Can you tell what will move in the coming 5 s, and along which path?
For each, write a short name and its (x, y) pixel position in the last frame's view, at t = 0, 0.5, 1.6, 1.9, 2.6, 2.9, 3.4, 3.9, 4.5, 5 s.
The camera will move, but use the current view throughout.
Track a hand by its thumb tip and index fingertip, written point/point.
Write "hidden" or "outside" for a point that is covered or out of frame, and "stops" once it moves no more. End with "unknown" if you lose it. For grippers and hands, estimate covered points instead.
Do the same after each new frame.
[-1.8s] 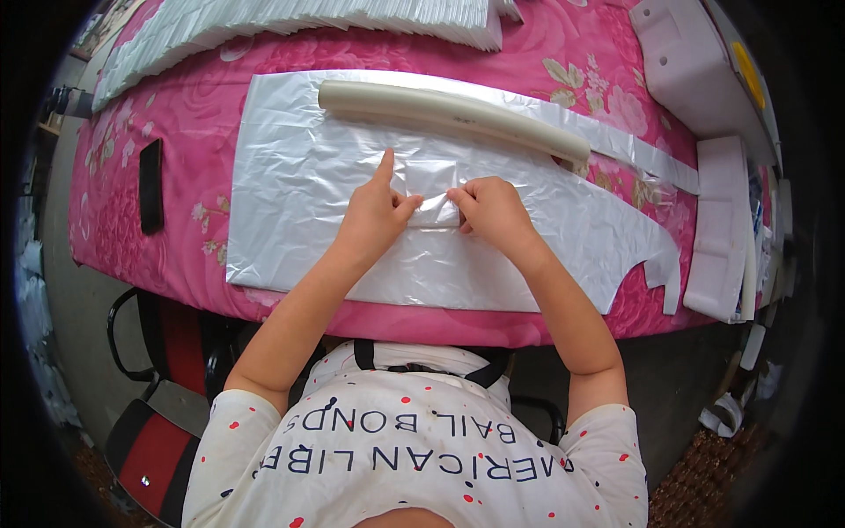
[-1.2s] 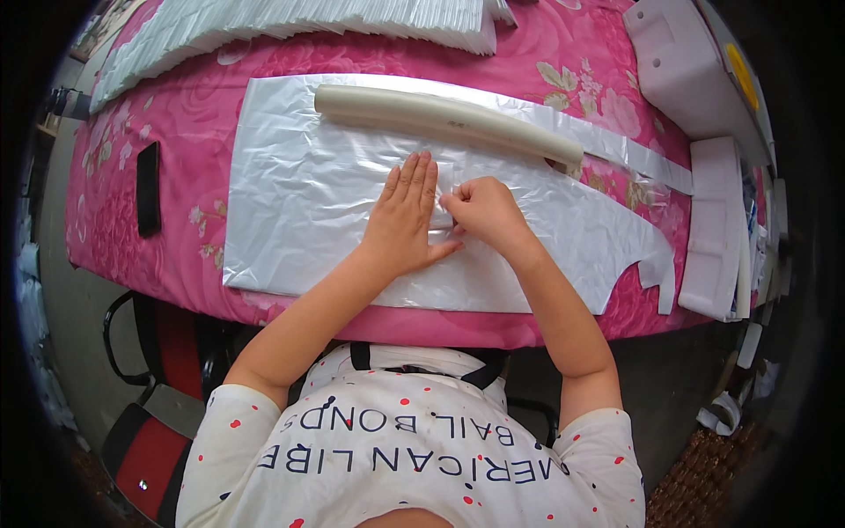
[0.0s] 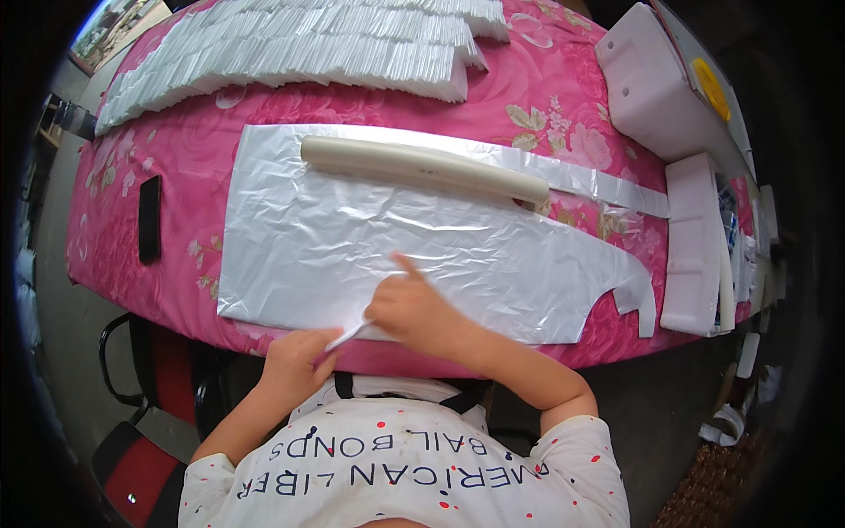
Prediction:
white plastic pipe: (426, 164) (426, 164) (478, 283) (480, 284) (489, 284) (487, 279) (479, 279) stops
thin white plastic apron: (347, 337) (537, 104) stops
thin white plastic apron: (409, 238) (409, 238) (431, 246) (445, 250) (447, 253) (514, 280) (396, 262) (423, 294) (405, 257) (392, 251)
left hand: (335, 355)/(336, 330) (354, 340)/(353, 298) (491, 304)/(501, 255) (492, 302)/(504, 250) (492, 307)/(508, 256) (478, 308)/(481, 288) (322, 278)/(329, 279) (389, 295)/(387, 305) (289, 253)/(293, 252) (285, 225)/(296, 199)
right hand: (380, 316)/(383, 316) (538, 113)/(554, 107) (648, 299)/(657, 288) (588, 281)/(599, 261) (623, 302)/(626, 299) (471, 355)/(474, 341) (456, 368)/(473, 353) (448, 318)/(452, 315) (670, 318)/(669, 315) (454, 385)/(465, 386)

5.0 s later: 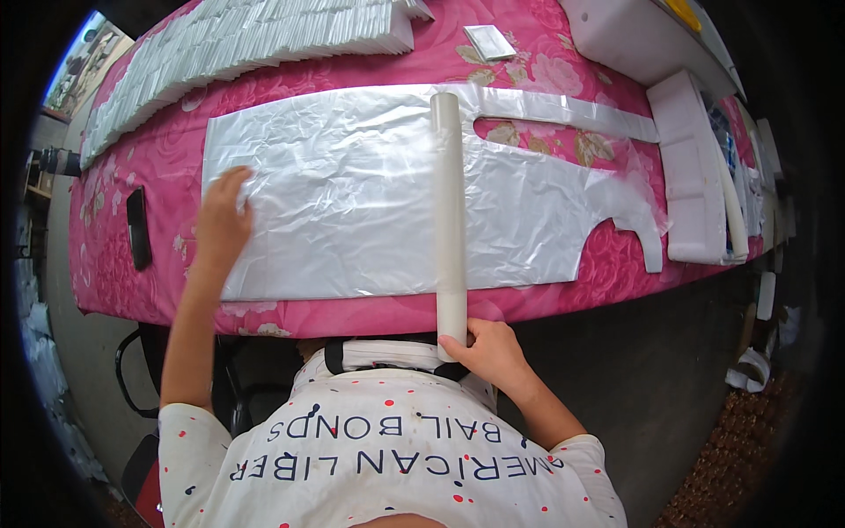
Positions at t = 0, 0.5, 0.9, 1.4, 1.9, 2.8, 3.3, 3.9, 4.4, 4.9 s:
white plastic pipe: (450, 224) (450, 224) (447, 221) (447, 221) (447, 221) (425, 221) (252, 237) (220, 245) (272, 214) (325, 289)
thin white plastic apron: (363, 211) (373, 200) (376, 196) (353, 186) (361, 187) (351, 202) (257, 205) (219, 213) (273, 176) (341, 253)
left hand: (250, 203)/(256, 176) (427, 246)/(430, 199) (429, 247)/(426, 200) (433, 248)/(430, 202) (435, 244)/(436, 200) (366, 102)/(385, 100) (171, 299)/(183, 284) (249, 336)/(236, 308) (264, 308)/(284, 287) (304, 353)/(317, 348)
right hand: (443, 340)/(459, 341) (447, 333)/(467, 334) (453, 123)/(445, 140) (517, 40)/(501, 18) (253, 235)/(248, 203) (419, 284)/(403, 234) (261, 299)/(233, 271) (195, 237)/(210, 180) (227, 210)/(248, 181) (400, 124)/(404, 117)

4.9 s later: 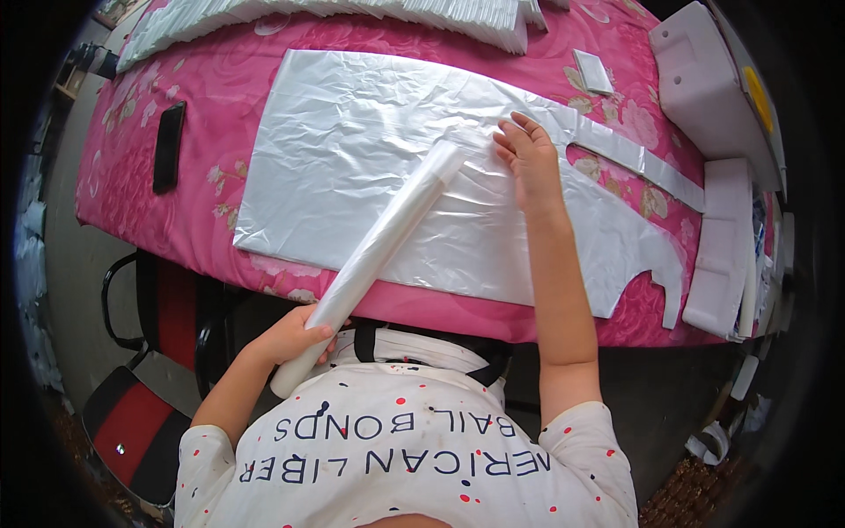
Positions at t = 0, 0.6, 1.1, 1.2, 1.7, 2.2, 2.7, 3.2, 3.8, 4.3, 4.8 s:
white plastic pipe: (371, 264) (367, 273) (340, 322) (351, 326) (443, 228) (443, 225) (576, 185) (458, 199) (474, 119) stops
thin white plastic apron: (395, 231) (388, 241) (517, 198) (519, 198) (451, 193) (456, 187) (453, 198) (440, 228) (438, 220) (437, 239) (454, 181)
left hand: (337, 327)/(345, 323) (335, 336)/(343, 328) (297, 373)/(313, 362) (299, 375)/(314, 361) (421, 278)/(440, 236) (410, 331)/(435, 270) (408, 328)/(446, 283) (420, 313)/(449, 289) (395, 320)/(422, 300) (408, 275)/(434, 240) (434, 238)/(439, 183)
right hand: (503, 124)/(503, 117) (442, 170)/(442, 175) (599, 144)/(597, 149) (601, 144)/(597, 146) (507, 124)/(507, 126) (501, 144)/(514, 118) (578, 218)/(587, 183) (482, 208)/(463, 181) (472, 243)/(444, 215) (458, 260)/(447, 240) (462, 207)/(461, 220)

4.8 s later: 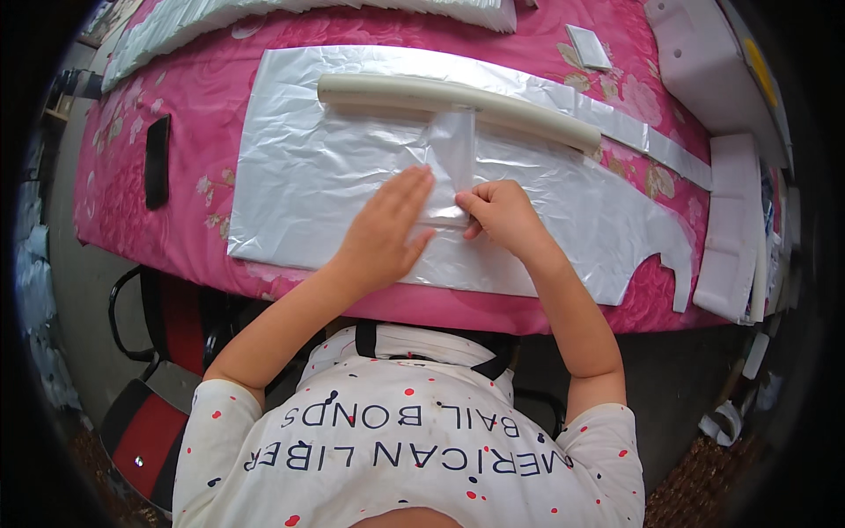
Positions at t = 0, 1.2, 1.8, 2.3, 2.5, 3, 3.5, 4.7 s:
white plastic pipe: (462, 103) (462, 103) (462, 103) (462, 103) (462, 103) (462, 103) (462, 103) (455, 187)
thin white plastic apron: (449, 172) (438, 221) (438, 187) (450, 206) (439, 234) (376, 306) (587, 75) (604, 50)
left hand: (431, 233)/(431, 175) (401, 256)/(430, 230) (422, 211)/(391, 149) (469, 239)/(450, 155) (444, 279)/(441, 192) (353, 299)/(388, 289) (372, 305)/(405, 252) (444, 217)/(428, 140)
right hand: (459, 197)/(460, 211) (459, 245)/(449, 231) (451, 189)/(463, 212) (461, 205)/(474, 206) (486, 231)/(497, 222) (411, 303)/(403, 261) (618, 94)/(619, 86) (490, 270)/(504, 222)

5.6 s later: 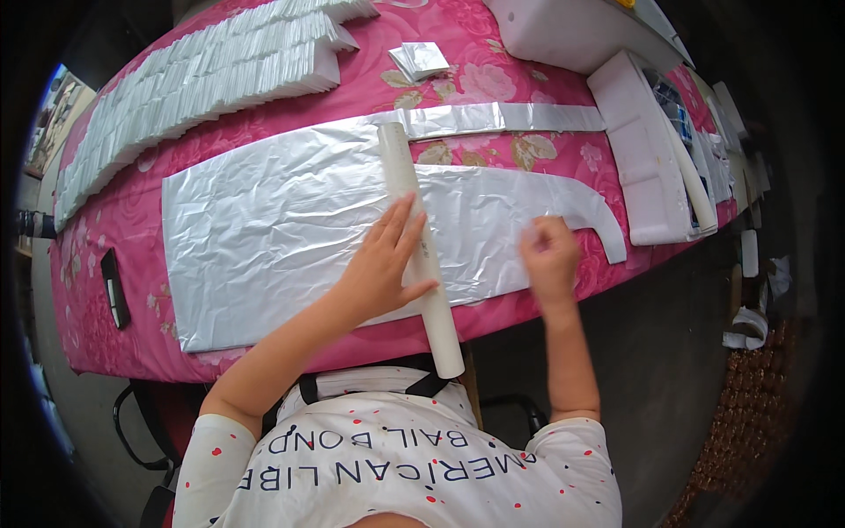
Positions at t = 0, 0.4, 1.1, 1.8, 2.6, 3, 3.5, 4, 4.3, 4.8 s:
white plastic pipe: (419, 251) (409, 250) (413, 255) (407, 253) (407, 253) (407, 253) (411, 256) (260, 280) (220, 290) (189, 295)
thin white plastic apron: (370, 238) (337, 259) (321, 247) (328, 238) (309, 226) (302, 230) (351, 250) (270, 237) (228, 244) (192, 248)
left hand: (431, 276)/(424, 214) (260, 271)/(265, 267) (392, 265)/(390, 220) (392, 267)/(386, 223) (396, 265)/(389, 219) (382, 257)/(369, 211) (329, 144)/(372, 155) (150, 275)/(183, 256) (181, 358)/(192, 337) (209, 393)/(229, 352)
right hand: (521, 236)/(529, 239) (417, 337)/(432, 295) (416, 354)/(449, 342) (481, 105)/(470, 102) (208, 232)/(202, 210) (213, 338)/(196, 300) (429, 281)/(417, 240) (244, 354)/(218, 323) (220, 296)/(196, 270) (157, 265)/(168, 231)

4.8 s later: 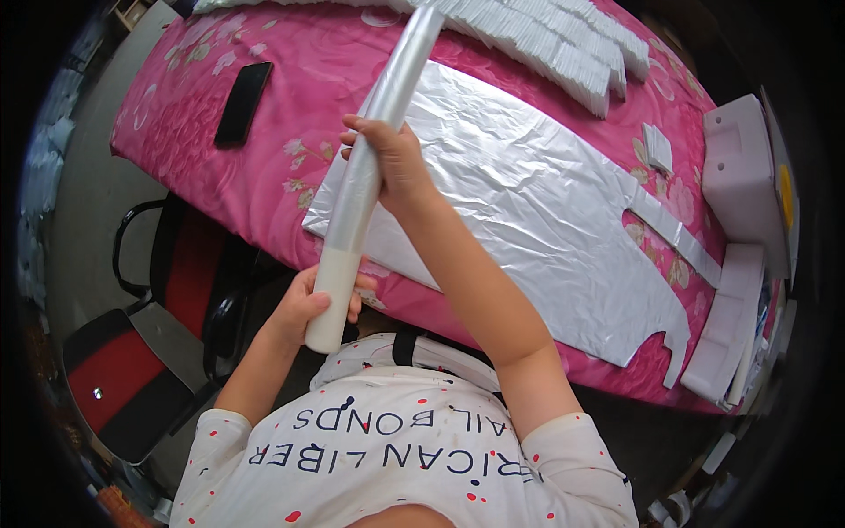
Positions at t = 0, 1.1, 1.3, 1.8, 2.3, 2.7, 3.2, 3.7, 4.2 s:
white plastic pipe: (362, 178) (545, 188) (520, 206) (437, 261) (430, 268) (394, 307) (499, 274) (517, 258) (582, 237)
thin white plastic apron: (376, 132) (570, 151) (554, 166) (464, 230) (458, 239) (547, 220) (502, 230) (513, 223) (503, 228)
left hand: (329, 298)/(363, 263) (502, 246)/(499, 235) (486, 260)/(478, 257) (396, 309)/(392, 316) (394, 320)/(393, 318) (355, 349)/(360, 338) (486, 283)/(503, 251) (468, 344)/(500, 295) (469, 353)/(502, 302)
right hand: (362, 124)/(382, 100) (541, 180)/(554, 159) (519, 190)/(531, 175) (568, 197)/(561, 194) (542, 188)/(538, 195) (628, 184)/(624, 185) (583, 165)/(580, 164) (590, 157)/(588, 152) (589, 259)/(601, 229)

